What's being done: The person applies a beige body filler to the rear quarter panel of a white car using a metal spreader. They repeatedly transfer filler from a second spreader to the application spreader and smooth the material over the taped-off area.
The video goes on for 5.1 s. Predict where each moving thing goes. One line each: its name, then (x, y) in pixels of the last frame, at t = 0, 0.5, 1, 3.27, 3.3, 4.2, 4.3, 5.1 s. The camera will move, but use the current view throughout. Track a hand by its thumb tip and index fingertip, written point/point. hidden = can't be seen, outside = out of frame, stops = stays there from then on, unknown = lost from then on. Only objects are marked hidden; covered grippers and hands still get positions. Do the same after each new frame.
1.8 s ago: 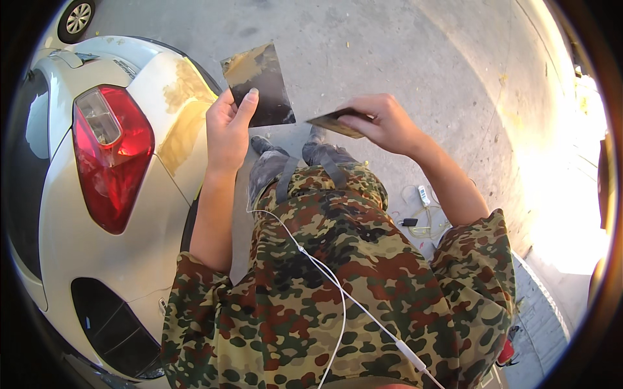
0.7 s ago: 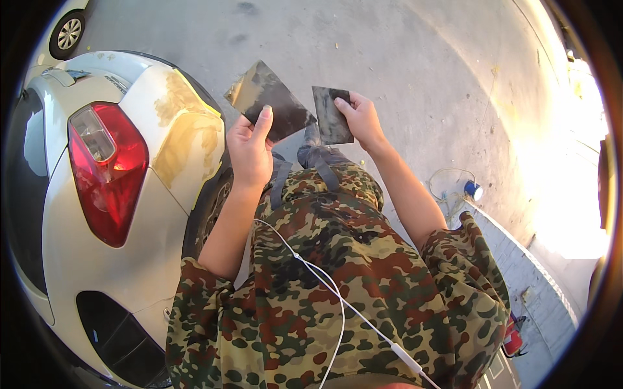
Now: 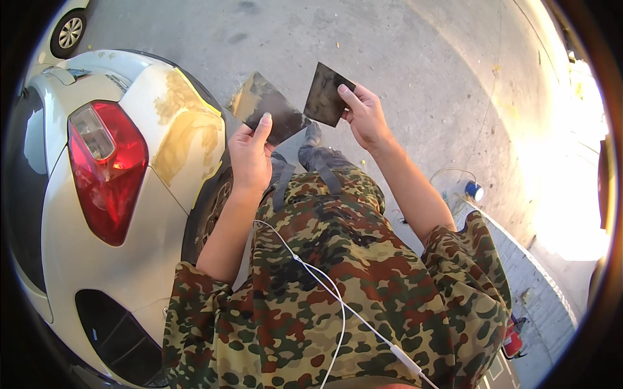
metal spreader coated with beige filler: (267, 108) (260, 102) (249, 116) (109, 193) (101, 199) (64, 237) stops
dark metal spreader: (328, 94) (323, 102) (342, 122) (215, 122) (217, 122) (205, 112) (202, 112) (198, 109)
left hand: (264, 118)/(271, 114) (261, 108)/(268, 124) (250, 126)/(252, 131) (111, 214)/(94, 204) (102, 222)/(85, 215) (77, 227)/(56, 235) (80, 226)/(58, 233) (80, 226)/(57, 240)
right hand: (341, 88)/(330, 86) (329, 119)/(321, 105) (341, 110)/(339, 110) (214, 109)/(211, 109) (215, 108)/(212, 109) (206, 115)/(205, 112) (205, 116)/(204, 111) (200, 117)/(196, 109)

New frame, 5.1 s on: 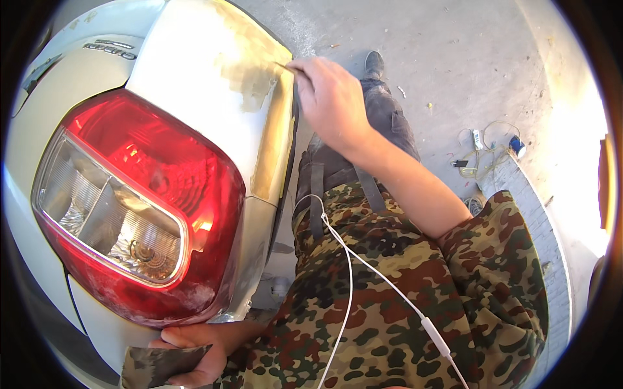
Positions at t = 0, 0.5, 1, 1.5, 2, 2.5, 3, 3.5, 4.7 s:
metal spreader coated with beige filler: (160, 366) (162, 376) (158, 379) (150, 382) (150, 388) (148, 385) (152, 377) (151, 378) outside
dark metal spreader: (290, 68) (269, 77) (288, 64) (301, 92) (283, 143) (279, 95) (271, 78) (304, 75) (297, 112)
left hand: (165, 329)/(162, 380) (164, 359)/(145, 383) (155, 349)/outside (155, 363)/outside (151, 362)/outside (149, 359)/outside (152, 350)/outside (154, 355)/outside (150, 370)/outside
right hand: (297, 81)/(286, 67) (288, 88)/(273, 78) (298, 89)/(288, 75) (282, 131)/(268, 110) (274, 183)/(255, 167) (264, 142)/(247, 127) (291, 94)/(281, 79) (282, 114)/(273, 94) (275, 140)/(264, 124)

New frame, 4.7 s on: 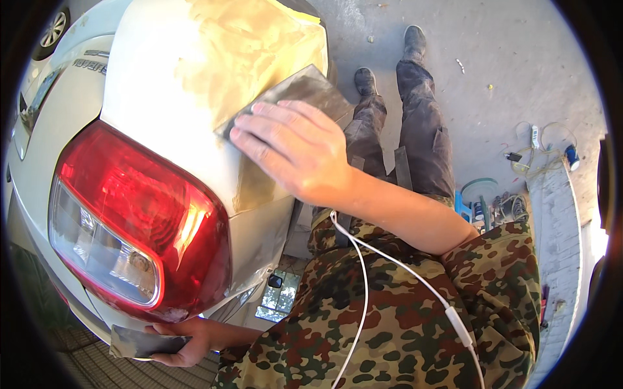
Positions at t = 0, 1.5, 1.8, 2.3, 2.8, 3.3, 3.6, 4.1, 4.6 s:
metal spreader coated with beige filler: (146, 343) (335, 222) (338, 226) (341, 230) (340, 236) stops
dark metal spreader: (290, 109) (279, 70) (282, 105) (288, 52) (290, 53) (272, 73) (296, 53) (280, 65) (270, 75)
left hand: (152, 326)/(143, 359) (319, 228)/(328, 212) (320, 232)/(331, 217) (326, 235)/(336, 224) (325, 239)/(336, 228) stops
right hand: (263, 143)/(247, 128) (253, 109)/(233, 105) (272, 131)/(255, 123) (294, 57)/(281, 47) (299, 61)/(286, 51) (287, 79)/(274, 68) (303, 58)/(290, 49) (297, 71)/(281, 60) (299, 76)/(284, 64)

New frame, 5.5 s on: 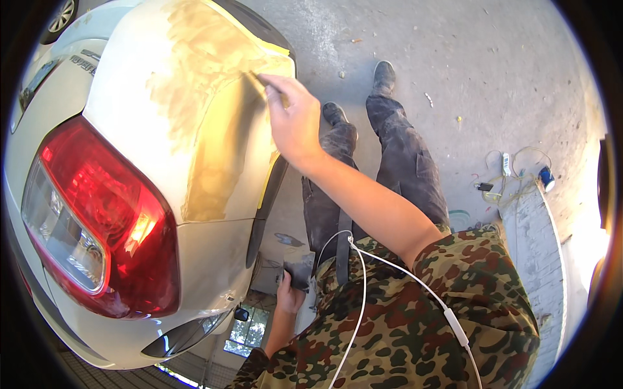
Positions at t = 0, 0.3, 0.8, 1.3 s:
dark metal spreader: (263, 83) (267, 81) (241, 87) (224, 98)
right hand: (269, 92)/(263, 80) (270, 87)/(263, 77) (253, 100)/(245, 86) (245, 109)/(233, 98)

